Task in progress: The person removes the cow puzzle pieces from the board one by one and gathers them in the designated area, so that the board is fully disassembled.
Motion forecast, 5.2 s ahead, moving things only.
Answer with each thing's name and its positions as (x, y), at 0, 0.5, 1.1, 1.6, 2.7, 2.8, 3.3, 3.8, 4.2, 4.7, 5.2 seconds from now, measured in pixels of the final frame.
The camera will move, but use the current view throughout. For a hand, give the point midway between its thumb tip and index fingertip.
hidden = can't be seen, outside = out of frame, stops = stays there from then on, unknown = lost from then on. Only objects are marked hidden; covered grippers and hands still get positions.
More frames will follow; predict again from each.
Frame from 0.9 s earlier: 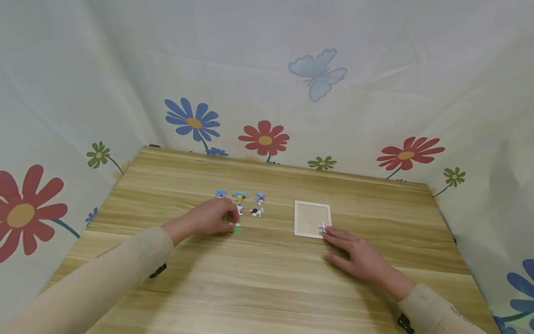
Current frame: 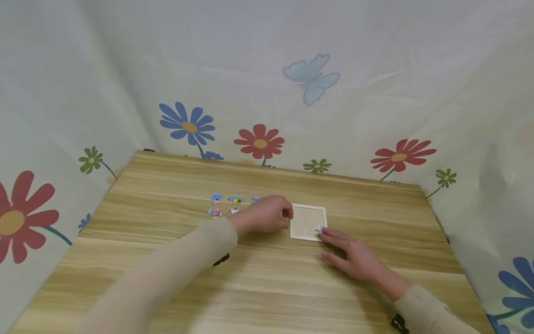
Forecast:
white and green corner puzzle piece with cow's hind legs: (320, 230) (320, 230) (320, 230) (320, 230) (321, 231) (321, 231) (320, 229) (301, 229) (275, 227) (254, 233) (252, 233)
left hand: (283, 222) (296, 225) (306, 227) (310, 229) (312, 226) (313, 226) (313, 225) (295, 224) (269, 222) (248, 228) (247, 227)
right hand: (315, 242) (321, 230) unknown

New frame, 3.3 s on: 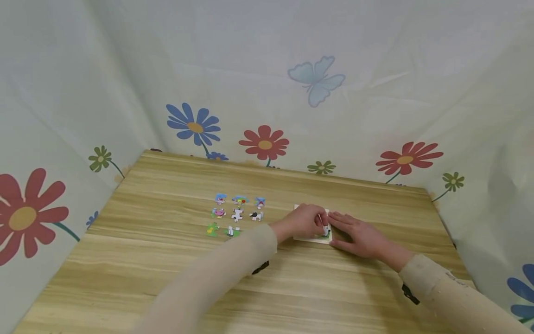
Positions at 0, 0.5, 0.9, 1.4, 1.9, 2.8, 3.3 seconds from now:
white and green corner puzzle piece with cow's hind legs: (324, 231) (304, 230) (278, 228) (257, 233) stops
left hand: (317, 227) (299, 225) (272, 222) (252, 228) (250, 227) (251, 232) (252, 232)

